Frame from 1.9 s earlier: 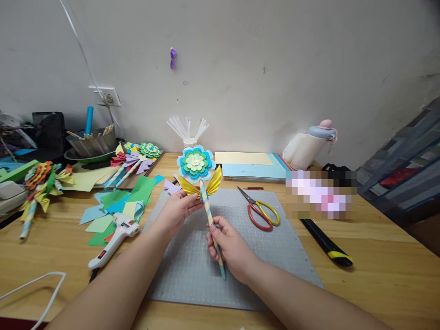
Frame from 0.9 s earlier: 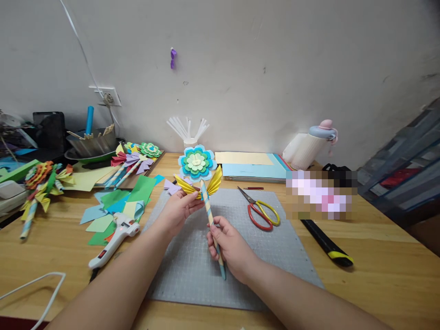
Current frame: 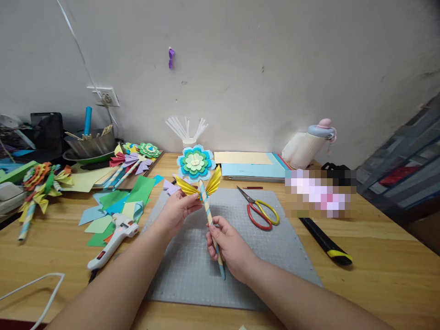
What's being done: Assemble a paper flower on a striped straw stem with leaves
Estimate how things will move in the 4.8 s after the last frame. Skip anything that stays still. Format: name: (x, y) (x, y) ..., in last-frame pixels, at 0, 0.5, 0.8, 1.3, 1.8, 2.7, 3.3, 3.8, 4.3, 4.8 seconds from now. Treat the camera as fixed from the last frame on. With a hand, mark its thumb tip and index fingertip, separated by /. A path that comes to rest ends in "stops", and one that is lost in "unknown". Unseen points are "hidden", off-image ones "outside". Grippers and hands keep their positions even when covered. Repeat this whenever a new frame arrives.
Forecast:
left hand: (197, 189)/(201, 187) (204, 193)/(206, 188) (207, 194)/(209, 192) (205, 194)/(207, 191) (204, 193)/(207, 192) (205, 193)/(207, 190) (199, 189)/(205, 193) (199, 190)/(204, 191) (189, 188)/(191, 186) (186, 186)/(185, 185)

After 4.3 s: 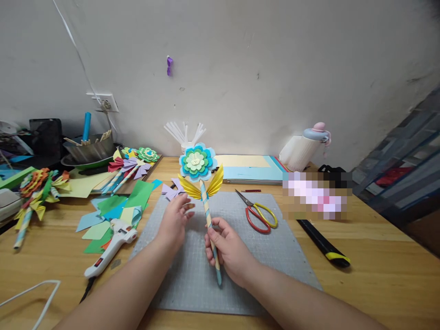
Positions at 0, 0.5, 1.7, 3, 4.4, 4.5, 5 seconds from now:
yellow pleated paper leaves: (203, 193) (194, 194) (196, 193) (202, 193) (195, 204) (192, 216) (202, 250)
paper flower on striped straw stem: (206, 201) (199, 206) (200, 204) (205, 203) (203, 211) (201, 217) (203, 245)
left hand: (188, 192)/(190, 190) (185, 191)/(184, 190) (182, 189)/(183, 184) (200, 195)/(205, 194) (160, 195)/(159, 188) (156, 216)/(155, 207) (158, 268)/(163, 260)
right hand: (207, 226)/(208, 228) (208, 226)/(210, 228) (206, 229)/(209, 227) (208, 225)/(203, 225) (214, 231)/(211, 235) (221, 241)/(217, 245) (240, 268)/(223, 254)

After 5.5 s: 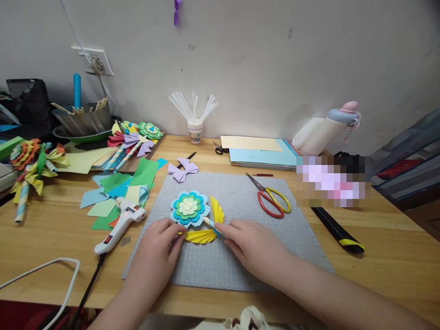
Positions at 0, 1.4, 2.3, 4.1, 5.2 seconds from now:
paper flower on striped straw stem: (212, 225) (223, 229) stops
left hand: (184, 234)/(187, 234) (158, 219)/(158, 216) unknown
right hand: (227, 239)/(215, 230) (237, 243)/(225, 240) (250, 227)/(255, 243) (248, 252)/(254, 251) (249, 251)/(250, 255)

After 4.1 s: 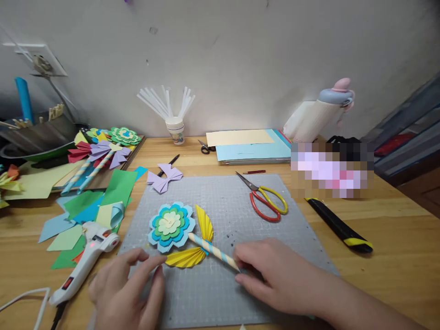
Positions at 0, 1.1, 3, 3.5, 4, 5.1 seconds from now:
yellow pleated paper leaves: (202, 249) (202, 249) (202, 249) (202, 249) (202, 249) (212, 208)
paper flower on striped straw stem: (210, 248) (210, 248) (210, 248) (210, 248) (210, 248) (220, 215)
white hot glue gun: (87, 259) (87, 259) (87, 259) (66, 263) (41, 267) (41, 267)
left hand: (156, 271)/(163, 260) (164, 270)/(171, 259) (81, 276)/(68, 288) unknown
right hand: (241, 278)/(248, 276) (242, 276)/(244, 281) (242, 236)/(250, 246) (243, 237)/(245, 245) (243, 240)/(245, 245) (236, 239)/(233, 238)

